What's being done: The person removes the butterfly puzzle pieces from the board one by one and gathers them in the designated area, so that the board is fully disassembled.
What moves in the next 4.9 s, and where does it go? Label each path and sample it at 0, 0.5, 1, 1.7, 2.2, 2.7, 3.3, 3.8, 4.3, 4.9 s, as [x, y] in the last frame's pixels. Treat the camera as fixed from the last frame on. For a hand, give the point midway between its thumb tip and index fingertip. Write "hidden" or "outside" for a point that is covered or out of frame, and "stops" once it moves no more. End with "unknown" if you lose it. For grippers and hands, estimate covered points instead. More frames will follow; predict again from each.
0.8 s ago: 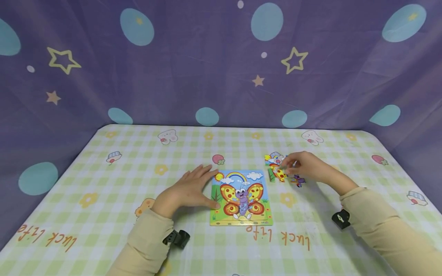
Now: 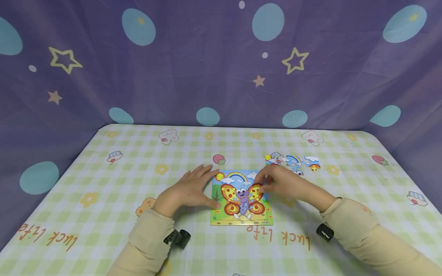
puzzle piece with yellow upper wing: [256, 192] [256, 192] [256, 192] [256, 192] [258, 191] [259, 190] [277, 183] [299, 178] [318, 176] [321, 176]
right hand: [252, 187] [247, 196] [247, 195] [246, 195] [248, 195] [249, 194] [265, 187] [286, 180] [304, 173] [312, 173]

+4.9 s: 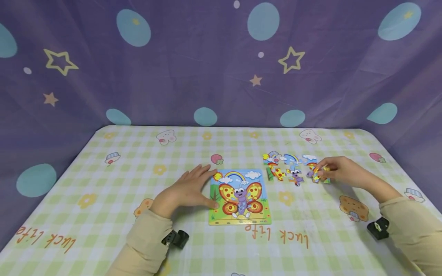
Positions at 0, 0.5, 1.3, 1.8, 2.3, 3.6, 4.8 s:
right hand: [310, 172] [307, 175] [298, 172] [280, 179] [256, 187] [217, 206] [218, 199]

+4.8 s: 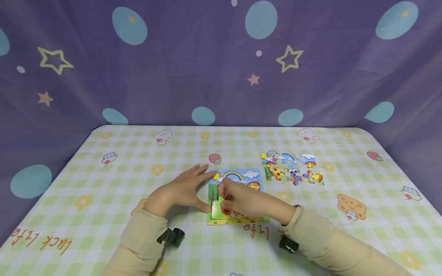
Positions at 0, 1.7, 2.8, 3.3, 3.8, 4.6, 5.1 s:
green corner puzzle piece with orange wing: [221, 209] [279, 192] stops
right hand: [216, 199] [271, 184] [268, 180] [256, 185] [240, 198] [230, 209] [232, 210]

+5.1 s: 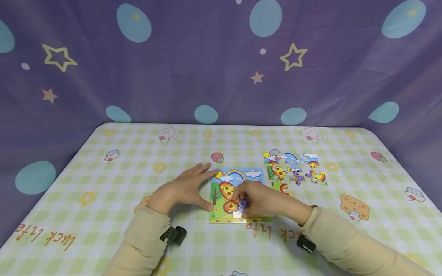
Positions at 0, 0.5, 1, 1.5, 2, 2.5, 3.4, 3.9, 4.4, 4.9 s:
puzzle piece with butterfly belly and feet: [240, 209] [239, 208] [240, 208] [244, 206] [266, 197] [286, 192] [304, 192] stops
right hand: [234, 209] [234, 209] [233, 207] [237, 199] [259, 189] [277, 185] [293, 187] [293, 186] [287, 184] [270, 192]

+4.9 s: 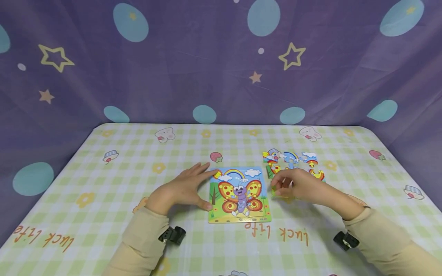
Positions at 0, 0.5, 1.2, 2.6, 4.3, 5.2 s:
corner puzzle piece with orange lower wing: [257, 209] [257, 209] [257, 207] [257, 205] [311, 186] hidden
right hand: [269, 191] [253, 203] [250, 205] [252, 196] [303, 177] unknown

